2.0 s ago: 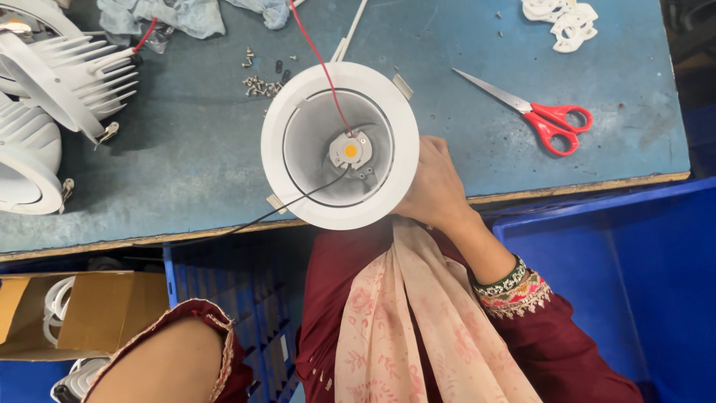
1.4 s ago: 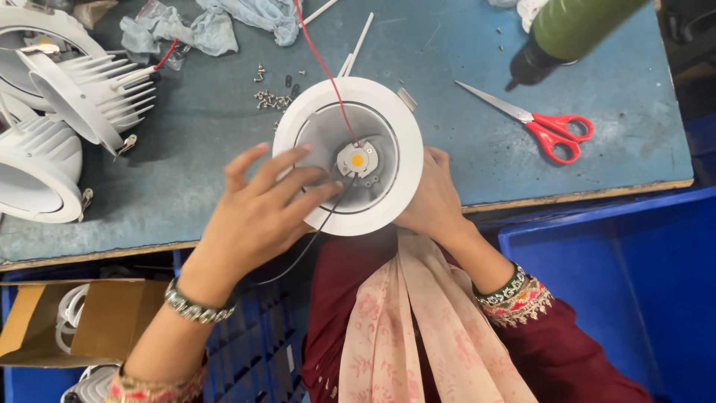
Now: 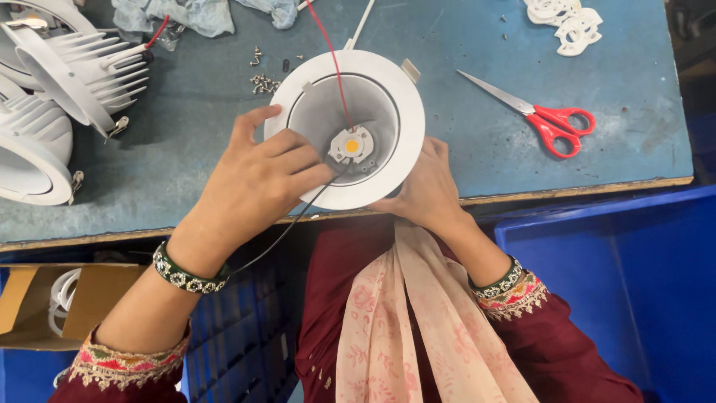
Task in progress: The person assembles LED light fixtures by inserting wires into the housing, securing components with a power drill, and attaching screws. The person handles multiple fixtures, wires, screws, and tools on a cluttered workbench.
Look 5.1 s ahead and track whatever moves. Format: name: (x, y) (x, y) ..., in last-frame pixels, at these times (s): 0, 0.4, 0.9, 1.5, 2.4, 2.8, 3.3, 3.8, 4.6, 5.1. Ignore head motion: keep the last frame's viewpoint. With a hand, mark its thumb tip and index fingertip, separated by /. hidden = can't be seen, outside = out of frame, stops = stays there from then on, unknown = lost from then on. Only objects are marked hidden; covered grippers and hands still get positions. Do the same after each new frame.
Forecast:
white LED downlight housing with red and black wires: (345, 130) (345, 131) (350, 133) (368, 127) (360, 130) (369, 122) (348, 130) stops
left hand: (311, 178)/(319, 176) (313, 181)/(320, 175) (294, 203)/(305, 162) (348, 216)/(341, 187) (401, 200)/(380, 43) (441, 162)/(443, 146) (486, 184)/(485, 165) (469, 165)/(465, 147) (454, 171)/(465, 158) (426, 180)/(445, 168)
right hand: (365, 201)/(378, 146) (366, 203)/(380, 146) (357, 198)/(386, 127) (407, 183)/(403, 133) (385, 192)/(417, 88) (406, 176)/(457, 87) (543, 151)/(553, 128) (523, 127)/(522, 128) (510, 132)/(570, 100) (466, 165)/(522, 107)

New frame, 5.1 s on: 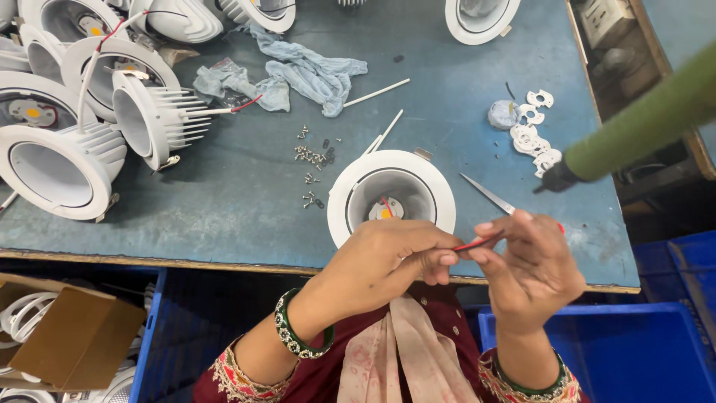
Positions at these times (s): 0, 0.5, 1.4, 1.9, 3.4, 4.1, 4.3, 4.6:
white LED downlight housing with red and black wires: (392, 209) (392, 209) (392, 209) (392, 209) (404, 208) (409, 216) stops
left hand: (448, 256)/(461, 249) (453, 255)/(469, 246) (418, 244)/(436, 236) (415, 226)/(432, 210) (412, 231)/(408, 219) (407, 233)/(406, 224) (410, 231)/(408, 224) (413, 230)/(411, 222)
right hand: (474, 250)/(520, 214) (480, 246)/(508, 235) (468, 235)/(465, 229) (466, 211)/(465, 207) (468, 221)/(469, 209) (469, 228)/(467, 217) (465, 232)/(464, 220) (462, 233)/(463, 221)

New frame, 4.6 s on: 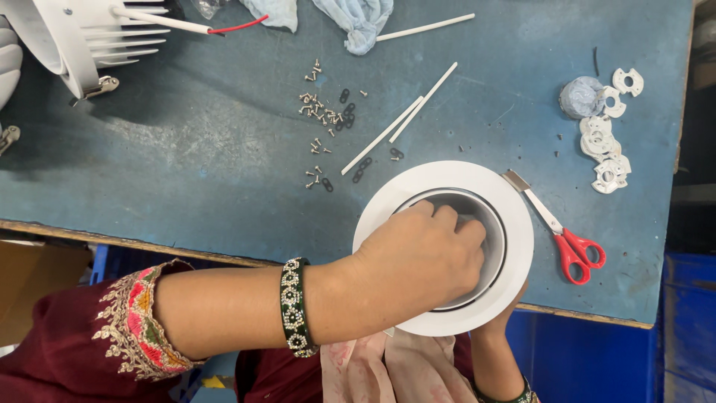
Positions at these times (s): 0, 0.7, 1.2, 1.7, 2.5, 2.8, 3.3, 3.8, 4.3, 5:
white LED downlight housing with red and black wires: (443, 249) (442, 249) (439, 247) (433, 250) (463, 290) (458, 284) (450, 283) (450, 275) (459, 282) (444, 261)
left hand: (446, 266)/(444, 256) (440, 266)/(440, 254) (438, 268)/(441, 255) (450, 262)/(457, 246) (480, 219)/(488, 176) (476, 211)/(483, 171) (473, 205)/(480, 165) (476, 201)/(486, 160) (445, 263)/(449, 251) (447, 260)/(447, 244)
right hand: (485, 249)/(486, 230) (480, 253)/(484, 235) (443, 277)/(475, 255) (451, 270)/(467, 250) (485, 323)/(490, 322) (502, 356)/(505, 353) (468, 292)/(470, 286) (493, 332)/(497, 320) (458, 311)/(483, 268) (434, 307)/(463, 261)

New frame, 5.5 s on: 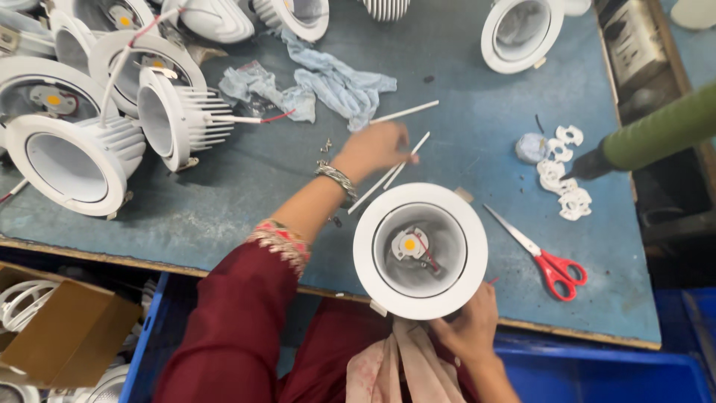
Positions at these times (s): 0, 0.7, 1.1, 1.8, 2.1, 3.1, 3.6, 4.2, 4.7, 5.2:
white LED downlight housing with red and black wires: (421, 251) (433, 227) (451, 194) stops
thin white wire sleeve: (406, 161) (371, 145) (368, 153) (519, 348) (529, 340) outside (559, 402) (543, 385) (524, 369) (507, 316)
left hand: (419, 156)/(407, 145) (366, 142)/(362, 135) (361, 167)/(366, 156) (482, 349)/(484, 335) (458, 271)/(455, 256) (495, 334)/(500, 333) (495, 335)/(501, 333) (497, 337)/(503, 334) (475, 292)/(486, 286) (476, 270)/(479, 260)
right hand: (428, 307)/(449, 280) (420, 267)/(437, 247) (432, 251)/(468, 220) (500, 343)/(500, 332) (524, 335)/(523, 325) outside outside/(559, 395) (538, 393)/(543, 377) (519, 377)/(524, 364) (500, 324)/(505, 315)

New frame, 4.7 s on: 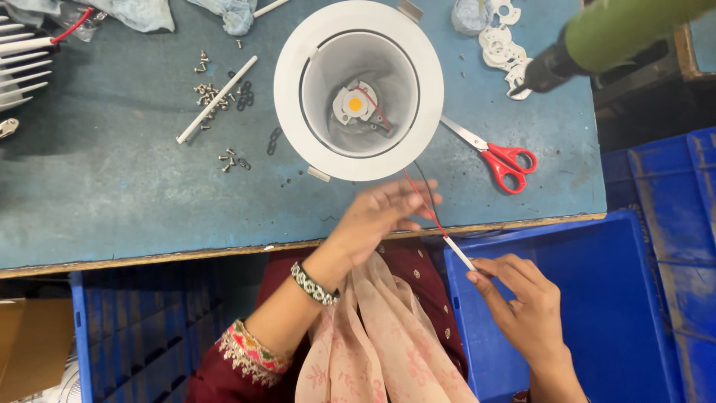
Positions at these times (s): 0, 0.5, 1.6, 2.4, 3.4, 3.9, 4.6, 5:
white LED downlight housing with red and black wires: (359, 91) (359, 91) (348, 94) (362, 150) (370, 180) (375, 180) (377, 181) (381, 185)
thin white wire sleeve: (472, 269) (450, 222) (404, 166) (407, 213) (425, 246) (432, 260) hidden hidden
left hand: (419, 202)/(432, 191) (419, 177)/(423, 165) (354, 205)/(331, 154) (345, 212)/(373, 189) (367, 235)/(381, 213) (371, 238)/(386, 213) (375, 246)/(383, 210) (377, 247)/(383, 212)
right hand: (471, 273)/(475, 260) (448, 228)/(454, 218) (383, 160)/(396, 153) (393, 205)/(403, 182) (420, 228)/(420, 209) (420, 233)/(410, 233) (420, 249)/(434, 226) (441, 254)/(438, 241)

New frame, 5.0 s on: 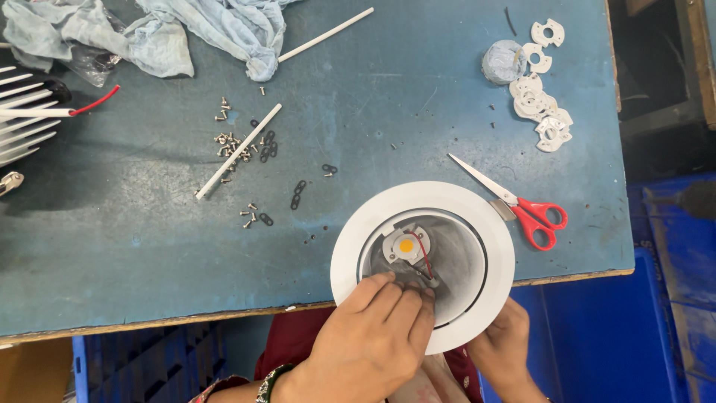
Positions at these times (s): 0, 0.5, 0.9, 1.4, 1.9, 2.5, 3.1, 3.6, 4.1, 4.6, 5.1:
white LED downlight housing with red and black wires: (423, 269) (423, 260) (423, 257) (420, 254) (422, 257) (423, 253) (421, 255) (418, 255) (402, 252) (391, 245) (400, 247)
left hand: (415, 330)/(421, 291) (413, 329)/(423, 292) (412, 329)/(424, 291) (411, 327)/(424, 290) (412, 329)/(423, 293) (412, 328)/(422, 294) (410, 326)/(422, 294) (411, 328)/(424, 293) (390, 295)/(403, 267) (396, 264)/(396, 256) (401, 243)/(400, 237)
right hand: (465, 310)/(463, 297) (455, 305)/(454, 286) (461, 306)/(454, 293) (463, 285)/(441, 268) (445, 298)/(456, 282) (462, 293)/(451, 278) (459, 299)/(446, 283) (440, 295)/(443, 275) (458, 306)/(447, 298) (447, 316)/(439, 305) (471, 313)/(477, 275)

